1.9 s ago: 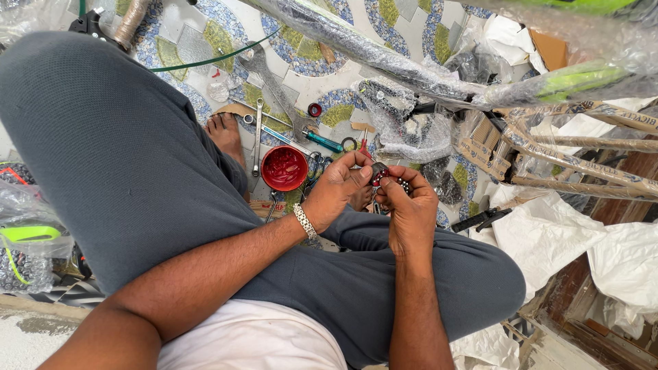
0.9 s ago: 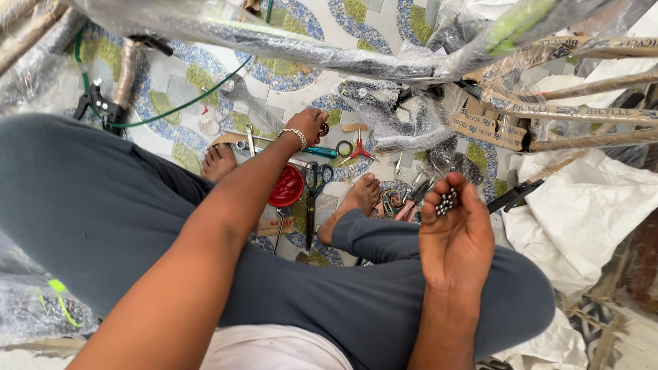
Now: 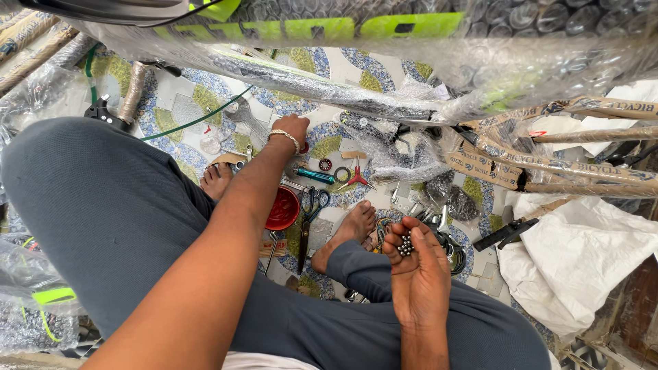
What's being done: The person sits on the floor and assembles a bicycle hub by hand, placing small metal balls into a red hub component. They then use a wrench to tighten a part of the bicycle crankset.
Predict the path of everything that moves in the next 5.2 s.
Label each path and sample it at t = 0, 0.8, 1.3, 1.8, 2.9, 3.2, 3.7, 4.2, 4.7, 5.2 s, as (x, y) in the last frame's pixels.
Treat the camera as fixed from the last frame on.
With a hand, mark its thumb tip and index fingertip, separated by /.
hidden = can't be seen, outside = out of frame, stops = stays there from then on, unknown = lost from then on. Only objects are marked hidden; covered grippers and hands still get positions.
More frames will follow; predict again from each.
red-greased metal bearing cup: (303, 147) (331, 154) (338, 192) (339, 190) (334, 189) (321, 180) (326, 184) (329, 191) (333, 194) (334, 197)
handful of small steel balls: (405, 245) (367, 221) hidden hidden (322, 230) (327, 219) stops
left hand: (301, 139)/(303, 129) (315, 169)/(327, 152) (303, 226)/(327, 200) (297, 197)/(307, 200) (283, 192)/(304, 194) (272, 182)/(292, 185) (278, 185)/(292, 187) (280, 189)/(298, 193) (285, 193)/(302, 200) (286, 194)/(303, 201)
right hand: (418, 232)/(406, 222) (368, 200)/(360, 193) (335, 216)/(332, 206) (327, 212)/(324, 204) (323, 208)/(314, 202) (334, 214)/(323, 195) (326, 213)/(321, 199) (322, 219)/(314, 201) (323, 218)/(316, 204) (326, 217)/(319, 203)

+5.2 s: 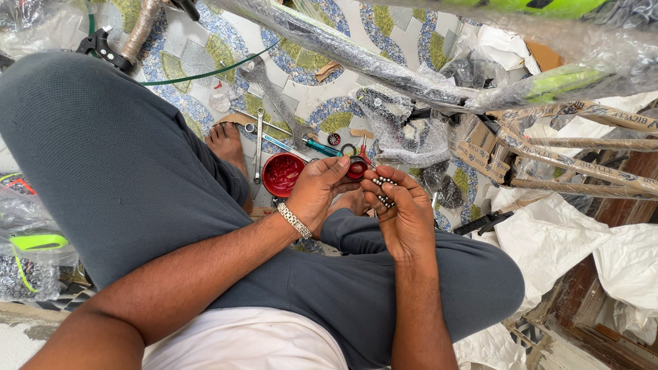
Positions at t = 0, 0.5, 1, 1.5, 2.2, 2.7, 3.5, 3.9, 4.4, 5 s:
handful of small steel balls: (383, 190) (381, 189) (381, 190) (379, 191) (378, 188) (379, 185) (383, 184) (387, 185) (389, 189) (401, 191)
left hand: (344, 158)/(357, 167) (347, 159)/(358, 168) (346, 159)/(357, 168) (348, 160)/(357, 170) (348, 161)/(358, 171) (348, 161)/(358, 171) (349, 162)/(357, 174) (349, 163)/(359, 175) (351, 164)/(361, 176) (355, 167)/(363, 175)
right hand: (387, 184)/(381, 169) (383, 184)/(377, 171) (384, 182)/(378, 170) (381, 182)/(375, 172) (378, 181)/(374, 172) (376, 180)/(374, 171) (375, 179)/(373, 170) (376, 179)/(374, 169) (367, 181)/(380, 180) (380, 181)/(391, 182)

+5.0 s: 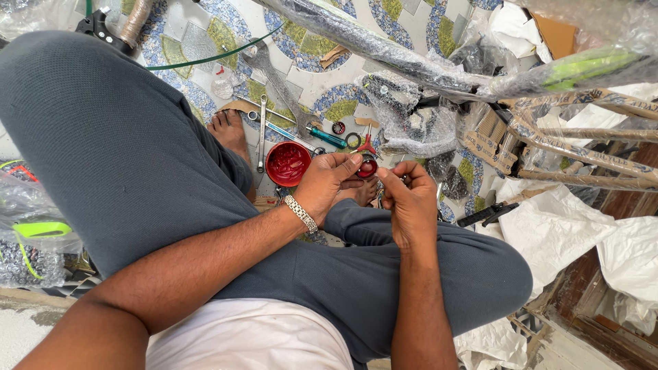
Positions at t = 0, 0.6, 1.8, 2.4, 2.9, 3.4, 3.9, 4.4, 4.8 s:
red-greased metal bearing cup: (366, 166) (359, 151) (360, 152) (360, 154) (361, 155) (361, 155) (363, 159) stops
handful of small steel balls: (405, 180) (397, 179) (396, 177) (397, 178) (397, 177) (397, 178) (393, 177) stops
left hand: (358, 155)/(366, 164) (352, 139)/(356, 151) (353, 139)/(359, 153) (353, 140)/(359, 153) (352, 141)/(358, 153) (353, 141)/(358, 154) (355, 145)/(362, 158) (358, 150)/(363, 166) (356, 151)/(362, 164)
right hand: (383, 170)/(395, 170) (404, 178)/(397, 153) (401, 169)/(396, 153) (403, 169)/(394, 154) (401, 172)/(394, 156) (401, 175)/(393, 158) (394, 173)/(389, 161) stops

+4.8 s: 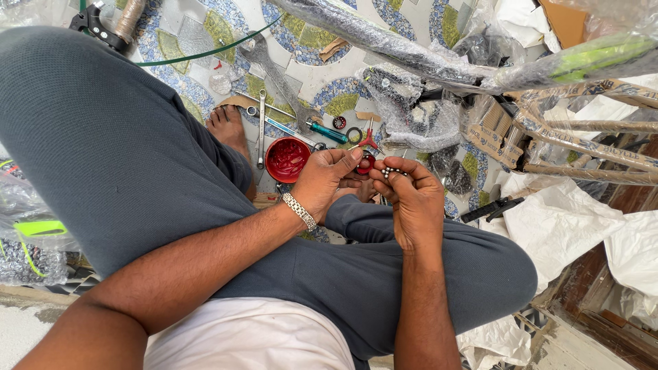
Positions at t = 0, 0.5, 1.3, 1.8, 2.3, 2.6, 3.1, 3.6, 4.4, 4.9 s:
handful of small steel balls: (391, 173) (387, 175) (392, 174) (397, 175) (402, 175) (404, 175) (400, 176) stops
left hand: (356, 150)/(362, 163) (356, 150)/(363, 163) (356, 150)/(363, 160) (358, 152)/(363, 161) (359, 152)/(364, 162) (358, 151)/(364, 161) (360, 155)/(366, 166) (361, 157)/(364, 163) stops
right hand: (392, 170)/(389, 160) (384, 171)/(380, 162) (387, 171)/(383, 161) (389, 170)/(384, 160) (388, 170)/(385, 161) (387, 169)/(390, 157) (383, 166)/(382, 160) (383, 171)/(384, 163) (371, 176)/(383, 160) (382, 175)/(387, 161)

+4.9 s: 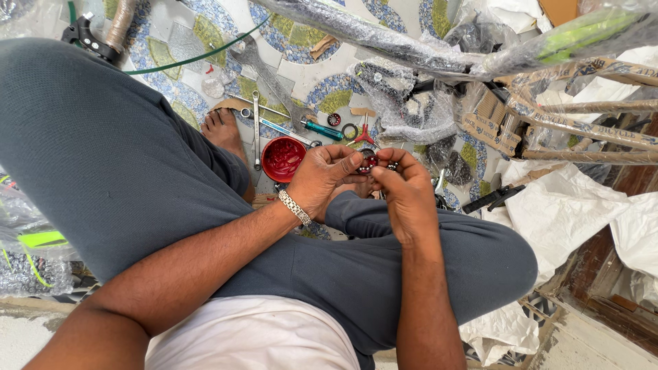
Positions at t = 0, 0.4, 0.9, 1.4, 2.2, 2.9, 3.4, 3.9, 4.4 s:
left hand: (356, 157)/(360, 160) (360, 162)/(362, 164) (358, 157)/(361, 160) (351, 145)/(358, 158) (346, 140)/(356, 161) (348, 140)/(356, 162) (347, 140)/(355, 164) (347, 141)/(355, 164) (354, 148)/(356, 166)
right hand: (377, 170)/(381, 156) (374, 170)/(379, 159) (374, 165)/(379, 159) (398, 168)/(390, 155) (377, 166)/(373, 157) (376, 165)/(376, 158) (377, 165)/(376, 158) (375, 165)/(374, 158) (369, 169)/(371, 161)

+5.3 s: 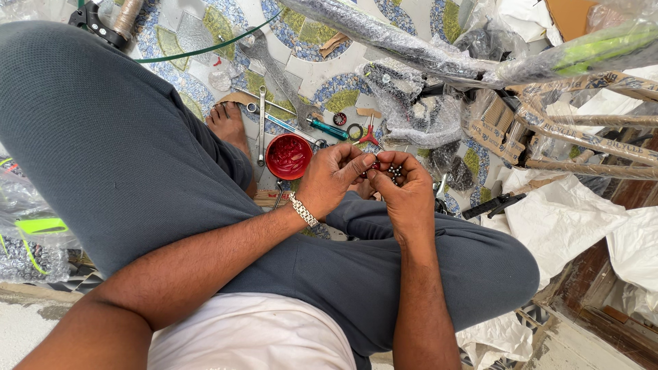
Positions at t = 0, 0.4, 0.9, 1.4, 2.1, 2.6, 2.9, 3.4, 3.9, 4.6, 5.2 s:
red-greased metal bearing cup: (371, 165) (369, 166) (371, 167) (373, 165) (373, 166) (355, 132) (342, 108) (342, 88) (345, 92) (350, 98) (350, 98)
handful of small steel balls: (395, 173) (395, 172) (394, 171) (396, 173) (399, 171) (430, 183) (471, 185) (484, 181) (511, 213) (490, 220) (478, 212)
left hand: (370, 159)/(366, 164) (367, 155)/(366, 163) (368, 158)/(368, 165) (365, 157)/(365, 164) (366, 156)/(366, 164) (346, 121)/(352, 119) (339, 104)/(341, 96) (339, 83)/(348, 84) (350, 95)/(352, 88) (368, 155)/(372, 154) (378, 165)/(381, 152)
right hand: (372, 172)/(379, 157) (379, 174)/(382, 158) (375, 172)/(380, 158) (370, 171)/(380, 159) (383, 173)/(384, 160) (435, 168)/(435, 153) (486, 175)/(484, 157) (515, 177)/(495, 163) (537, 210)/(519, 201) (513, 209)/(494, 202) (493, 197)/(480, 188)

